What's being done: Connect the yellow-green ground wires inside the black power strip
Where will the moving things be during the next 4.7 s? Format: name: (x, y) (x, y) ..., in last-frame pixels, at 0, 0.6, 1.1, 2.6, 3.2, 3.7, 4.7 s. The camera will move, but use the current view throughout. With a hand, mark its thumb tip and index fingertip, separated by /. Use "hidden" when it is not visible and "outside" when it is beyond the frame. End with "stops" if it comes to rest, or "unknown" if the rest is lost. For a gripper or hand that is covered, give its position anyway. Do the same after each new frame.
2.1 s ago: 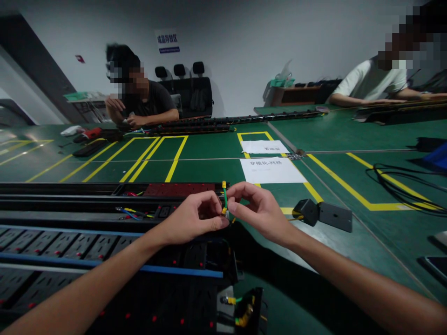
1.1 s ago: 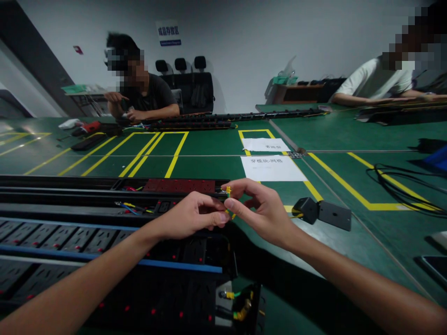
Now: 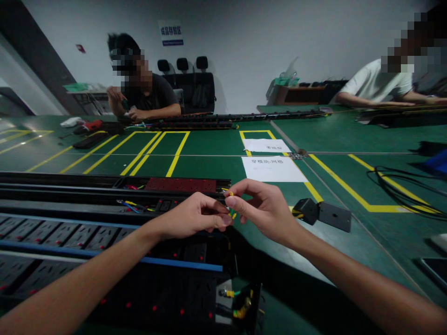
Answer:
short yellow-green ground wire: (231, 207) (233, 209) (227, 195) (232, 194) (234, 194) (237, 199) (235, 202)
left hand: (229, 225)/(229, 228) (236, 228)/(228, 235) (234, 209)/(227, 217) (229, 192)/(230, 193) (231, 197)/(232, 200) (235, 198)/(236, 199) (228, 197)/(229, 199)
right hand: (225, 201)/(225, 199) (228, 200)/(228, 204) (223, 207)/(223, 200) (247, 183)/(246, 194) (253, 190)/(254, 204) (242, 206)/(241, 203) (236, 211)/(237, 209)

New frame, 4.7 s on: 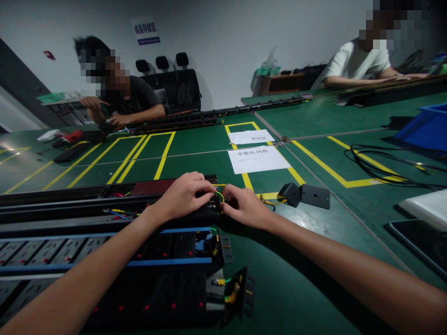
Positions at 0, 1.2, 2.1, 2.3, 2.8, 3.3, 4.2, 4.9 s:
left hand: (213, 193)/(215, 194) (219, 204)/(219, 205) (218, 206)/(223, 208) (213, 191)/(218, 189) (213, 195)/(220, 194) (212, 200)/(221, 198) (211, 198)/(216, 191) (210, 198)/(212, 192)
right hand: (223, 205)/(224, 204) (233, 209)/(233, 209) (227, 205)/(227, 210) (227, 205)/(227, 209) (229, 209)/(231, 212) (230, 210)/(233, 213) (230, 210)/(232, 213) (227, 216)/(230, 211)

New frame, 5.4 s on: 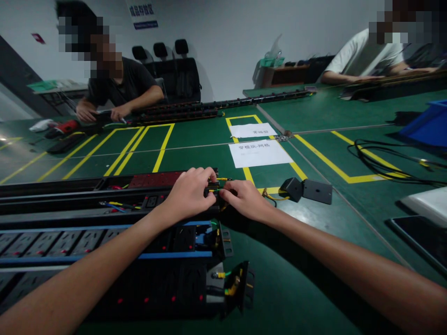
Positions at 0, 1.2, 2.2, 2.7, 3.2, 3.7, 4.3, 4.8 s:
left hand: (211, 192)/(213, 185) (211, 191)/(212, 190) (195, 210)/(193, 195) (195, 211)/(193, 194) (143, 192)/(141, 187) (131, 209)/(127, 213) (150, 197)/(143, 207) (150, 198)/(144, 208)
right hand: (223, 192)/(228, 201) (225, 189)/(232, 199) (222, 189)/(231, 200) (218, 190)/(227, 200) (225, 183)/(230, 195) (236, 193)/(229, 195) (232, 188)/(225, 193) (220, 190)/(222, 203)

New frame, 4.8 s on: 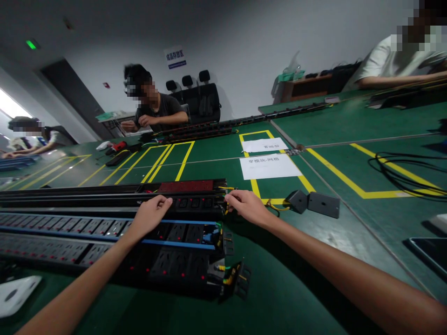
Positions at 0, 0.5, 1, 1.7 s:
left hand: (173, 199)/(168, 208) (171, 193)/(166, 192) (226, 205)/(225, 206) (229, 204)/(230, 201)
right hand: (227, 197)/(229, 208) (230, 206)/(236, 215) (229, 208)/(243, 214) (237, 212)/(243, 217)

